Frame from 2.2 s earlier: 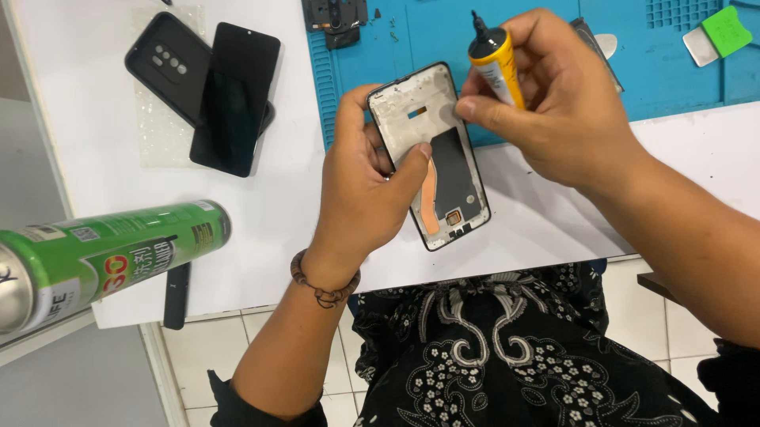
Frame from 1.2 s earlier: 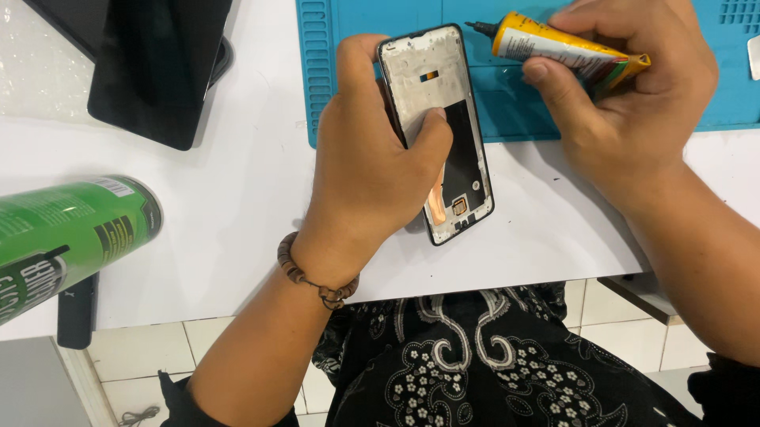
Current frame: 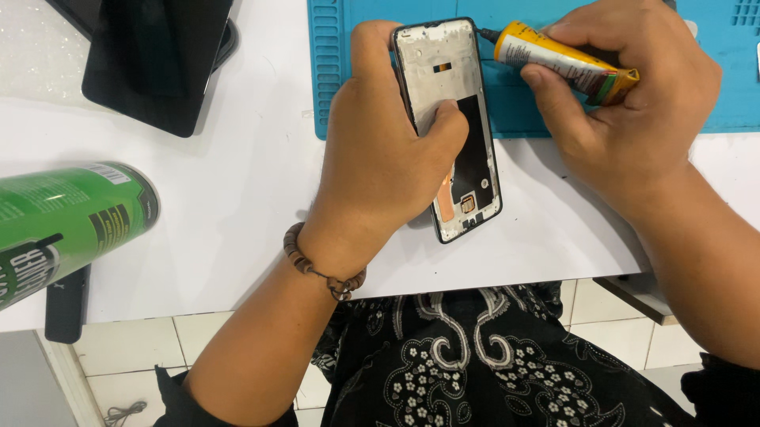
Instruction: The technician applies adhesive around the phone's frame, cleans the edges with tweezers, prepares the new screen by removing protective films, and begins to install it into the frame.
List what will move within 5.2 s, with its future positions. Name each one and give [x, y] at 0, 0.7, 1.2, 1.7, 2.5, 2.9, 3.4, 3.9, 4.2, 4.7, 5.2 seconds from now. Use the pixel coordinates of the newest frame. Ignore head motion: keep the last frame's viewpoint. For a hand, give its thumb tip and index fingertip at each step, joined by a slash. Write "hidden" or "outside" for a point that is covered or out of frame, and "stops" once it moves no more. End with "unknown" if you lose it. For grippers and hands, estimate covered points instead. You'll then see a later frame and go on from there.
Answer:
phone frame with copper strip: [448, 129] [447, 131] [448, 129] [446, 129] [440, 121] [438, 119] [435, 118] [435, 115] [439, 59] stops
yellow glue tube: [560, 61] [551, 83] [549, 101] [549, 125] [545, 165] [546, 186] [542, 200] [588, 174] [600, 130] [577, 122] [580, 127]
left hand: [439, 106]/[412, 54] [436, 108]/[412, 62] [439, 106]/[410, 61] [435, 102]/[412, 56] [427, 100]/[411, 11] [424, 97]/[399, 4] [424, 96]/[401, 25] [417, 99]/[404, 7] [411, 15]/[380, 52] [422, 4]/[372, 86] [419, 2]/[376, 60]
right hand: [537, 57]/[563, 40] [528, 71]/[557, 64] [531, 92]/[562, 83] [529, 117]/[559, 110] [533, 160]/[553, 147] [535, 182]/[549, 170] [536, 200]/[550, 187] [562, 173]/[590, 153] [571, 131]/[603, 110] [549, 119]/[578, 103] [551, 127]/[582, 111]

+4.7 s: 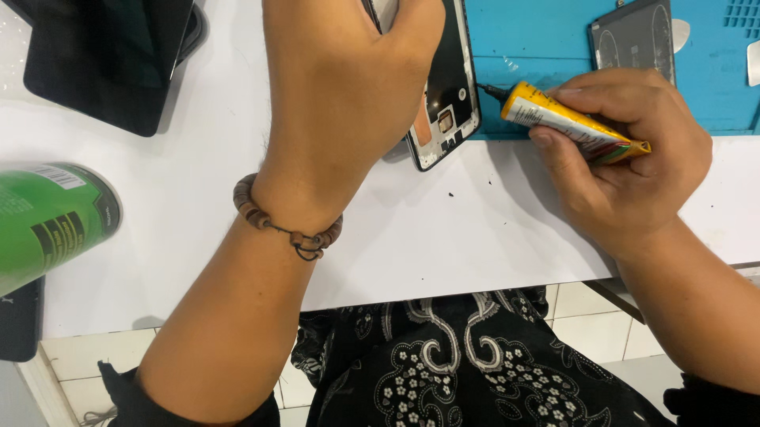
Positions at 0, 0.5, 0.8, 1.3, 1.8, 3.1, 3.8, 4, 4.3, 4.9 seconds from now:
phone frame with copper strip: [427, 50] [430, 53] [432, 53] [430, 53] [437, 53] [445, 45] stops
yellow glue tube: [568, 121] [571, 126] [567, 126] [561, 135] [559, 158] [583, 121] [589, 114] [583, 116] [586, 115] [596, 111]
left hand: outside/[353, 79] outside/[357, 51] outside/[362, 52] outside/[356, 54] outside/[368, 58] [440, 12]/[386, 2] [440, 13]/[392, 12] [441, 14]/[391, 11] [443, 16]/[391, 13] [441, 14]/[387, 17]
right hand: [539, 118]/[570, 101] [541, 126]/[573, 110] [540, 124]/[569, 110] [537, 128]/[562, 121] [539, 151]/[563, 140] [556, 133]/[585, 109] [561, 127]/[589, 107] [556, 125]/[579, 107] [557, 124]/[582, 109] [563, 118]/[585, 107]

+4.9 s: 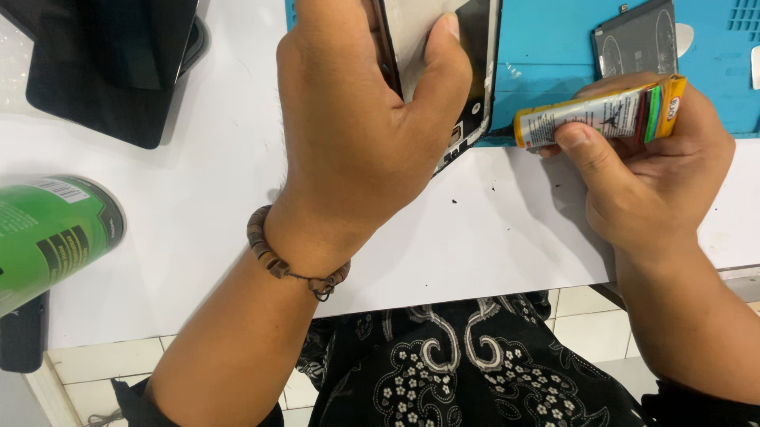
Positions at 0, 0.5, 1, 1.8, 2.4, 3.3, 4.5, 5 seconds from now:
phone frame with copper strip: [439, 55] [439, 54] [451, 42] [505, 99] [503, 81] stops
yellow glue tube: [596, 116] [606, 119] [701, 84] outside [726, 157] [750, 203] [667, 264] [671, 265]
small white glue cap: hidden hidden hidden outside outside outside [702, 327] [689, 299]
left hand: [437, 26]/[382, 30] [436, 22]/[383, 20] [435, 11]/outside [511, 66]/[541, 16] [504, 56]/outside [634, 5]/[621, 12] [651, 309]/[659, 298] [626, 288]/[620, 285]
right hand: [562, 123]/[585, 112] [576, 121]/[607, 103] [704, 93]/[693, 81] outside [726, 192]/[723, 123] [757, 229]/[732, 159] [626, 292]/[643, 216] [625, 287]/[660, 223]

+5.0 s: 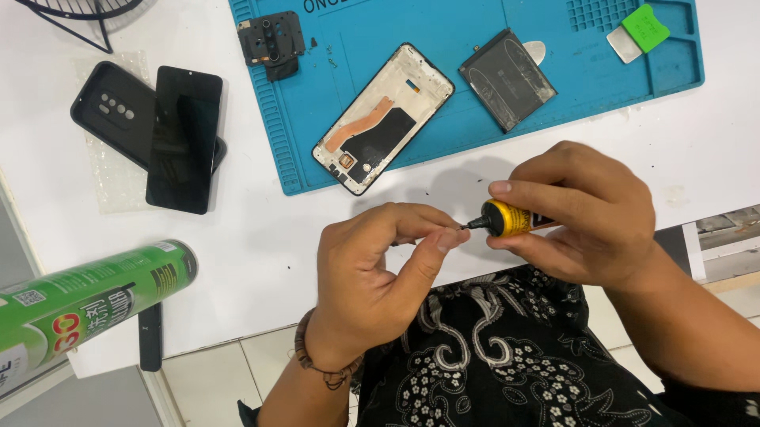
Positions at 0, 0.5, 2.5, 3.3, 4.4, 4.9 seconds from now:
phone frame with copper strip: [384, 120] [384, 120] [345, 138] [332, 147] [332, 147] [340, 147]
yellow glue tube: [518, 217] [509, 219] hidden hidden hidden outside
small white glue cap: [454, 227] [470, 221] hidden hidden hidden [744, 60]
metal tweezers: hidden hidden [655, 145] [471, 181] [489, 157] outside
left hand: [447, 233]/[448, 233] [492, 245]/[469, 180] [384, 177]/[275, 90] [373, 191]/[267, 107] [371, 191]/[266, 111] [375, 200]/[279, 112]
right hand: [494, 242]/[497, 189] [499, 241]/[496, 190] [620, 166]/[648, 156] [457, 168]/[441, 161] [485, 159]/[472, 151] outside

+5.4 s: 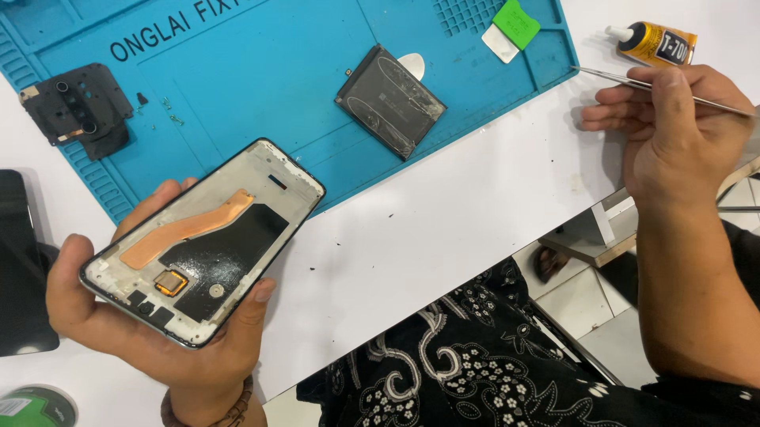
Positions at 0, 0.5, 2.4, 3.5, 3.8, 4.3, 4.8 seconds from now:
phone frame with copper strip: [205, 241] [201, 241] [155, 260] outside outside outside outside
metal tweezers: [665, 91] [657, 85] hidden [365, 316] stops
black replacement screen with flex cable: [17, 263] [17, 263] [17, 263] [17, 263] [17, 263] outside outside
left hand: [262, 281]/[84, 236] [262, 276]/[76, 237] [191, 324]/outside outside/[33, 403] outside/[49, 399] outside/[54, 385] outside/[36, 412]
right hand: [668, 67]/[636, 80] [692, 92]/[667, 84] [581, 69]/[557, 70] unknown

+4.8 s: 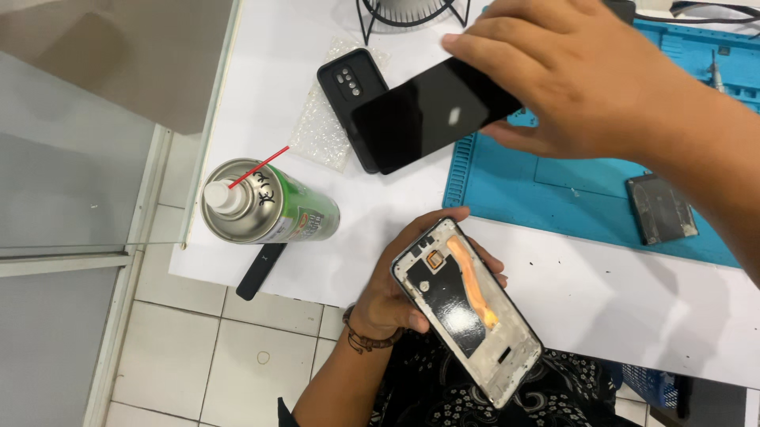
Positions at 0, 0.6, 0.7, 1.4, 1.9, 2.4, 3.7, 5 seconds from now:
phone frame with copper strip: [467, 311] [484, 299] [481, 298] [468, 290] [463, 288] [462, 282] [526, 213] [501, 199]
black replacement screen with flex cable: [442, 109] [588, 180] [582, 181] [575, 192] [595, 195] [621, 194] outside outside
left hand: [424, 327]/[463, 211] [445, 324]/[463, 200] [444, 322]/[461, 200] [434, 316]/[446, 197] [432, 322]/[436, 201] [433, 325]/[433, 198] [506, 251]/[493, 150] [493, 233]/[462, 174]
right hand: [491, 127]/[453, 45] [629, 177]/[591, 163] [627, 181]/[587, 175] [561, 222]/[561, 196] [565, 214]/[687, 151] [579, 236]/[653, 148] outside outside

